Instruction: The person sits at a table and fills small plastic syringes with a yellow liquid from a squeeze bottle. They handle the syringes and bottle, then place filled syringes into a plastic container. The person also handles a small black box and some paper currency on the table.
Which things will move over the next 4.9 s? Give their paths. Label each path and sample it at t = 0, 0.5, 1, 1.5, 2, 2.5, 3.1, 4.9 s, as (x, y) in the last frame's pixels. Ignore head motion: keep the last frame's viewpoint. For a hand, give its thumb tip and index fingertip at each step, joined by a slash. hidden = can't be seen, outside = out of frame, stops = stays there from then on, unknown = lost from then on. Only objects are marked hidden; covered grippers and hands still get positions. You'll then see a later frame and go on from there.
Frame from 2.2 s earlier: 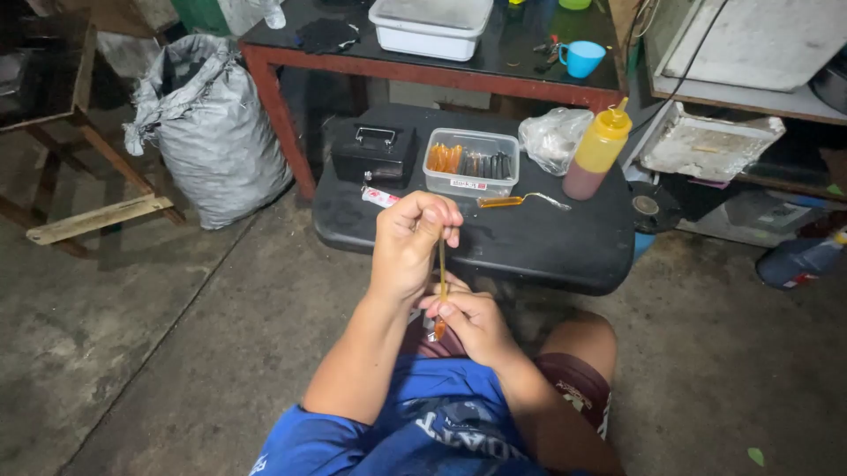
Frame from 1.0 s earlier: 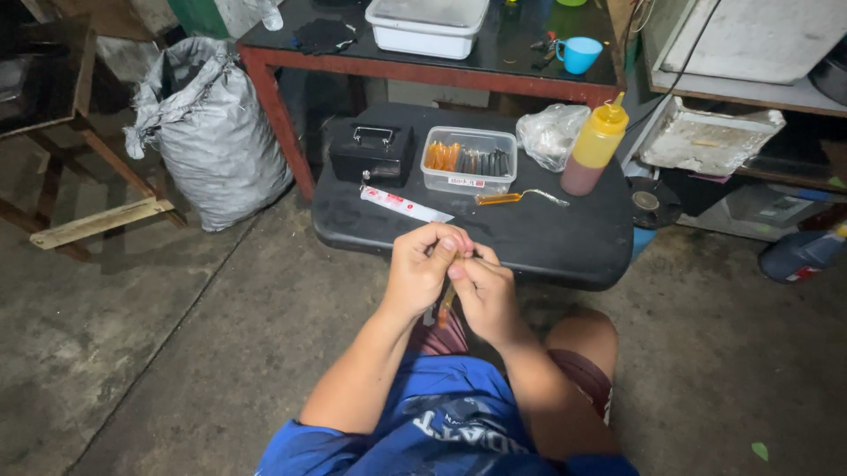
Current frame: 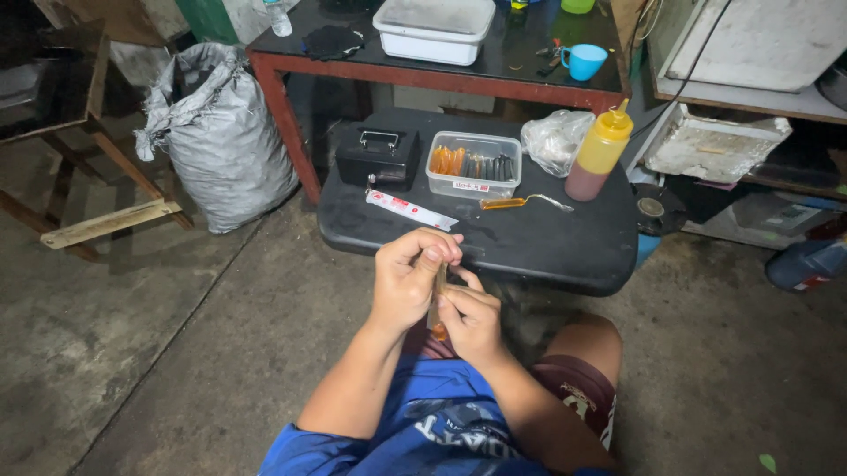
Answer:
thin clear plastic tube pouch: (441, 288) (437, 282) (441, 284) (461, 306) (452, 318) (430, 281) (484, 319) hidden
left hand: (440, 238)/(452, 261) (432, 235)/(445, 257) (438, 233)/(450, 255) (480, 254)/(487, 265) (450, 238)/(461, 264) (413, 217)/(428, 244) (489, 267)/(498, 274) (489, 295)/(501, 291)
right hand: (440, 294)/(433, 298) (433, 303)/(430, 312) (439, 305)/(435, 311) (466, 277)/(459, 260) (459, 280)/(451, 300) (432, 309)/(429, 323) (489, 280)/(475, 289) (535, 300)/(521, 279)

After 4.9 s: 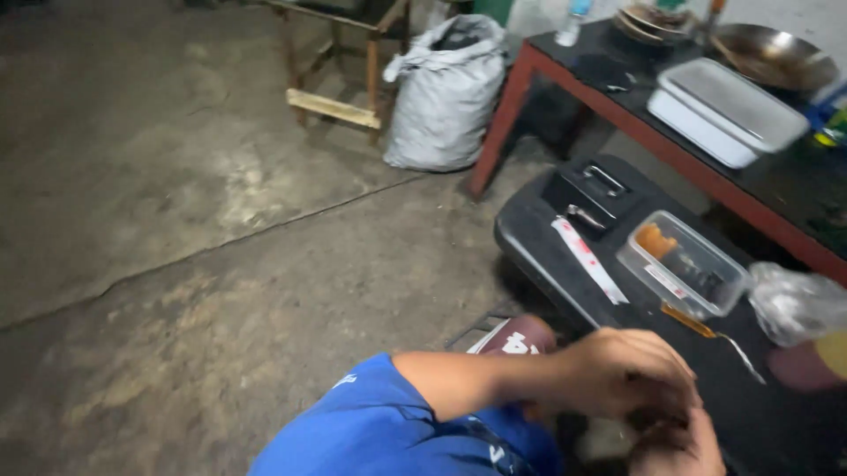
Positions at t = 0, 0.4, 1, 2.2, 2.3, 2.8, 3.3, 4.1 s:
thin clear plastic tube pouch: hidden hidden hidden (679, 366) (681, 368) (697, 378) (698, 384) (616, 360)
left hand: (677, 395)/(690, 401) (678, 402)/(688, 406) (647, 324)/(647, 346) (597, 314)/(614, 314) (602, 350)/(615, 375) (619, 397)/(629, 373) (607, 391)/(621, 392) (641, 323)/(637, 334)
right hand: (669, 427)/(667, 397) (674, 392)/(641, 381) (587, 382)/(581, 380) (658, 365)/(626, 358) (661, 366)/(629, 359) (680, 376)/(650, 365) (685, 384)/(651, 368) (595, 375)/(587, 380)

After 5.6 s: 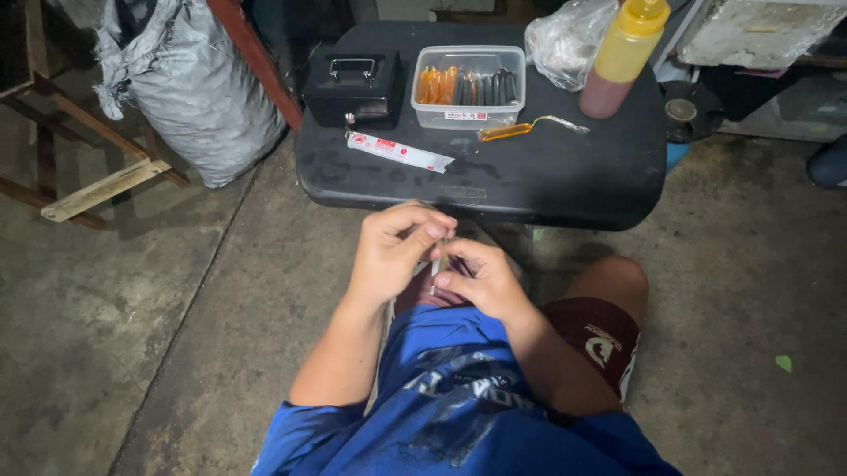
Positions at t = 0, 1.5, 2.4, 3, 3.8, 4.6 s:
thin clear plastic tube pouch: (439, 258) (454, 258) (457, 249) (456, 256) hidden hidden
left hand: (445, 223)/(451, 228) (463, 237)/(462, 233) (468, 239)/(462, 235) (465, 230)/(469, 229) (493, 221)/(516, 235) (515, 263)/(540, 273)
right hand: (432, 282)/(435, 264) (436, 270)/(455, 275) (446, 264)/(445, 262) (454, 259)/(448, 263) (484, 267)/(495, 272) (637, 191)/(629, 190)

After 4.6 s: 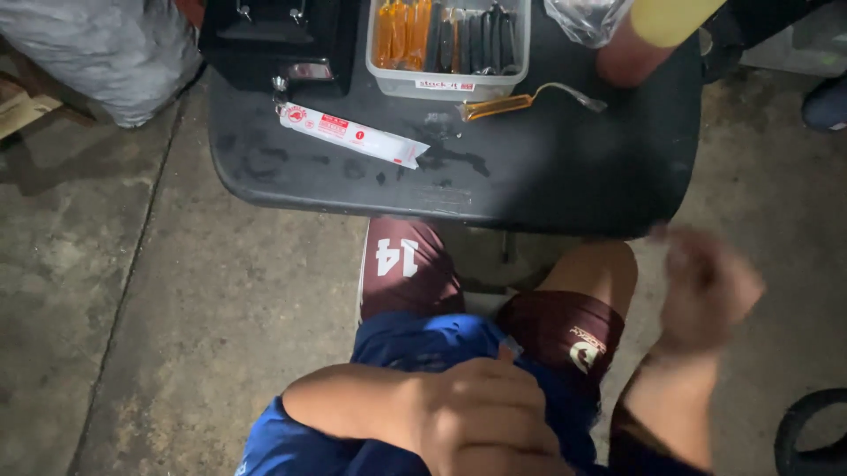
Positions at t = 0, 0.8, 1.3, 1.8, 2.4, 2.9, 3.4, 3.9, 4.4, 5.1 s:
thin clear plastic tube pouch: hidden (522, 211) (533, 207) (537, 236) (543, 270) (508, 291) hidden hidden hidden (464, 316)
yellow squeeze bottle: (655, 29) (634, 130) (660, 180) (708, 163) (727, 187) (690, 150) (672, 132) (662, 111) stops
left hand: (542, 473)/(574, 464) (516, 225)/(514, 213) (523, 224)/(517, 213) (533, 219)/(516, 225) (591, 223)/(597, 233) (583, 213)/(571, 232) (545, 239)/(545, 238) (505, 256)/(516, 225) (499, 256)/(515, 244) (485, 280)/(511, 273)
right hand: (678, 234)/(666, 229) (608, 138)/(690, 82) (624, 174)/(669, 144) (657, 188)/(625, 161) (619, 195)/(635, 174) unknown

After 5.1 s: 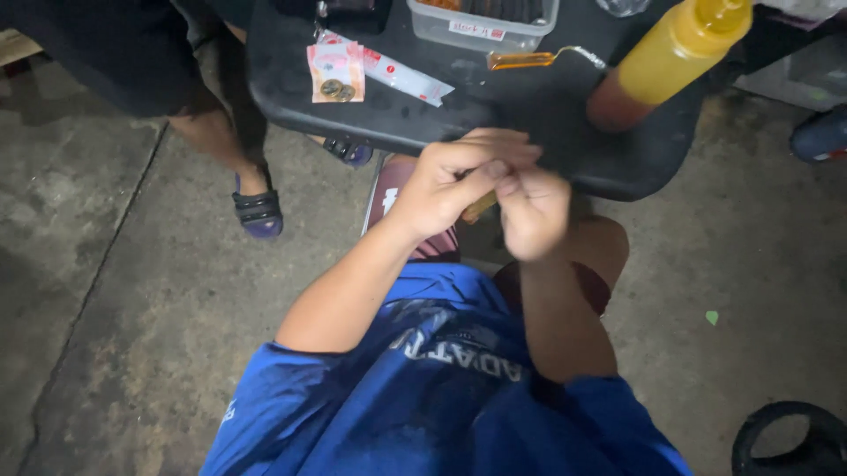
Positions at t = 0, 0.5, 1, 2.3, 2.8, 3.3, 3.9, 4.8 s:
thin clear plastic tube pouch: (479, 206) hidden hidden (456, 227) hidden hidden hidden hidden
round metal coin: (331, 89) (331, 89) (331, 89) (331, 89) (331, 89) (331, 89) (331, 89) (313, 78)
left hand: (504, 166)/(527, 165) (483, 189)/(496, 201) (480, 210)/(497, 208) (427, 179)/(445, 171) (468, 240)/(475, 223) (456, 219)/(466, 231) (406, 178)/(402, 175) (343, 101)/(349, 90)
right hand: (499, 169)/(480, 181) (474, 208)/(475, 224) (474, 223)/(474, 217) (471, 216)/(463, 227) (457, 235)/(457, 243) (450, 245)/(445, 249) (465, 250)/(456, 260) (473, 252)/(465, 261)

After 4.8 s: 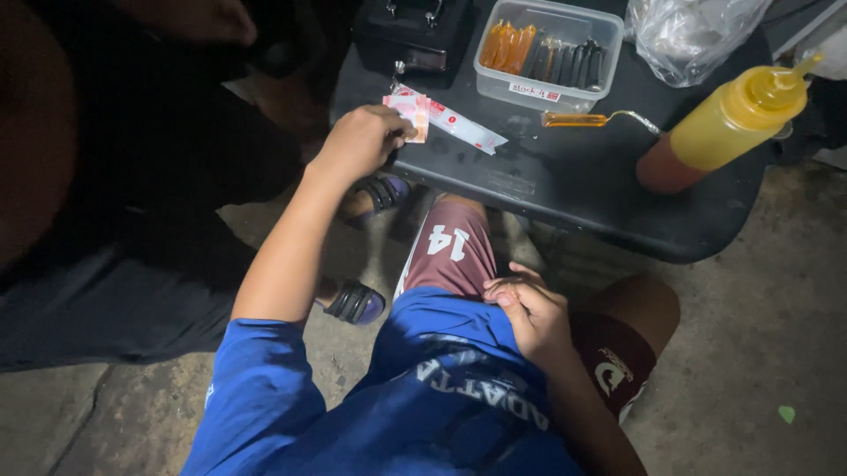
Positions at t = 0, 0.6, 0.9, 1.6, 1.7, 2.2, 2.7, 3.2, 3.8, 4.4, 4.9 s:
folded orange banknote: (409, 116) (409, 116) (409, 116) (409, 116) (409, 116) (407, 119) (408, 122) (520, 157) (496, 121) (492, 115) (492, 115)
round metal coin: (380, 124) (370, 118) (389, 157) (345, 110) (349, 110) (346, 111) (346, 111) hidden hidden hidden hidden
left hand: (402, 144)/(409, 136) (364, 115)/(367, 107) (387, 164)/(386, 148) (338, 106)/(342, 104) (339, 107)/(341, 104) (409, 157)/(412, 133) (407, 143)/(408, 134) (500, 161)/(511, 152) (486, 140)/(488, 134) (479, 146)/(483, 128) (536, 252)/(542, 241)
right hand: (500, 291)/(492, 299) (500, 294)/(491, 302) (495, 296)/(487, 303) (499, 298)/(489, 305) (500, 297)/(490, 304) (494, 299)/(487, 305) (497, 294)/(489, 302) (499, 291)/(492, 295) (502, 289)/(488, 296) (522, 273)/(511, 279) (524, 246)/(514, 258)

